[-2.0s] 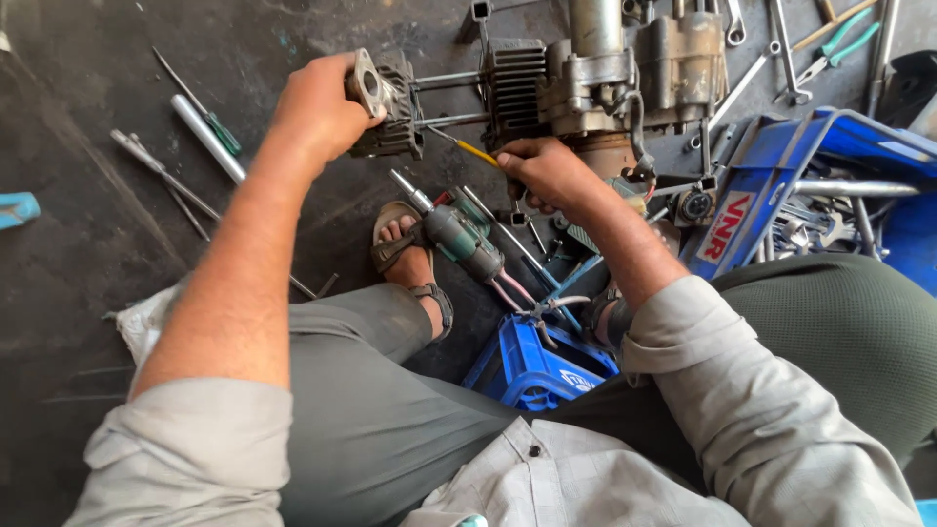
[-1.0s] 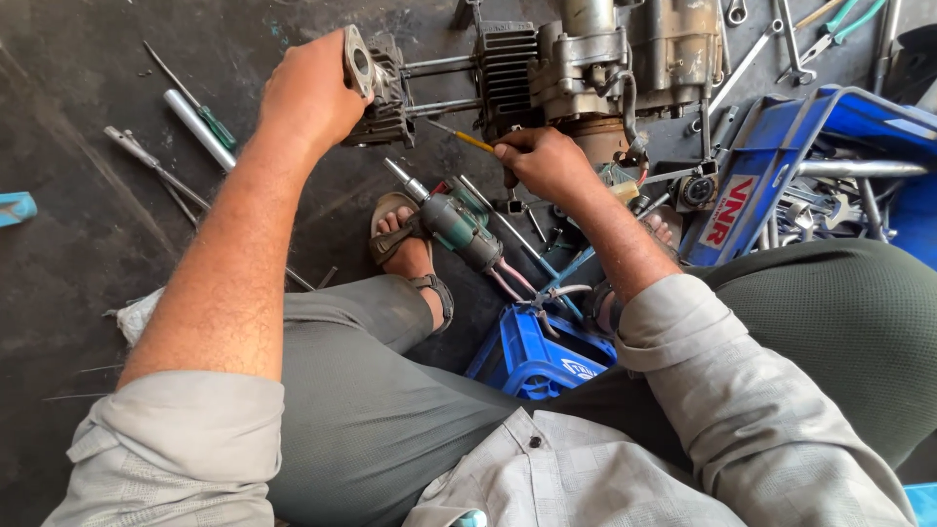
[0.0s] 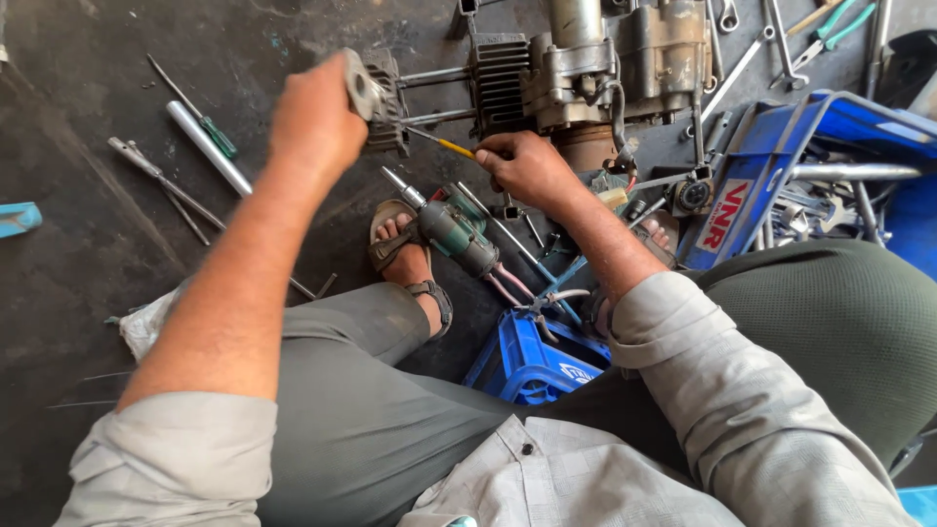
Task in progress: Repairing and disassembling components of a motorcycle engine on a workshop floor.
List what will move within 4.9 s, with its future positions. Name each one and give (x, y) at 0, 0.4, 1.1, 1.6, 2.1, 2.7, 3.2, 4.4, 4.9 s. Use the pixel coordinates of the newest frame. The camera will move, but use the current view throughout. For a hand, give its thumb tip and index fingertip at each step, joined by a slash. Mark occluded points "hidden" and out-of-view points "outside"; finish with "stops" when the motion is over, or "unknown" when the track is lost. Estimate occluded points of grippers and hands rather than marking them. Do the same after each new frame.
finned cylinder head with intake pipe: (378, 102) (368, 99) (333, 122) (350, 136) (345, 150) (348, 149) (346, 151) (338, 164) (338, 164)
yellow screwdriver: (457, 148) (455, 149) (409, 162) (485, 137) (608, 87) (645, 88) (645, 89) (680, 63) (642, 80)
left hand: (356, 100)/(351, 72) (353, 93)/(345, 62) (326, 130)/(310, 105) (330, 148)/(325, 131) (301, 178)/(284, 143) (313, 153)/(268, 139) (304, 137)/(253, 124) (488, 160)/(463, 67) (497, 153)/(471, 66)
right hand: (475, 153)/(475, 151) (475, 155)/(473, 157) (432, 173)/(432, 166) (515, 161)/(514, 145) (650, 142)/(646, 99) (677, 136)/(684, 89) (675, 135)/(681, 84) (706, 119)/(735, 54) (668, 130)/(682, 79)

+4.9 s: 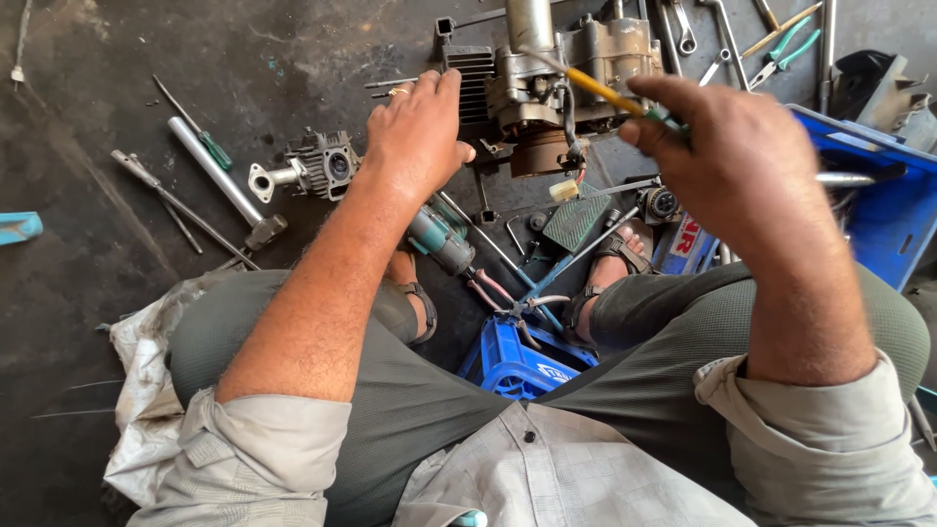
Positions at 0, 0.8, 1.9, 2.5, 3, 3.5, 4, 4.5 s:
yellow screwdriver: (597, 88) (524, 179) (519, 165) hidden hidden hidden (504, 137) hidden
motorcycle engine block: (536, 88) (536, 88) (536, 88) (536, 88) (557, 82) (560, 76) (564, 61) (556, 56)
left hand: (471, 158)/(447, 77) (467, 138)/(436, 60) (487, 168)/(466, 89) (550, 123)/(548, 66) (544, 111)/(555, 74) (593, 107)/outside (599, 81)/outside (594, 69)/outside
right hand: (621, 132)/(632, 88) (520, 212)/(517, 213) (523, 194)/(520, 175) (508, 214)/(505, 205) (524, 209)/(530, 206) (527, 182)/(516, 180) (508, 181)/(505, 184) (521, 167)/(529, 168)

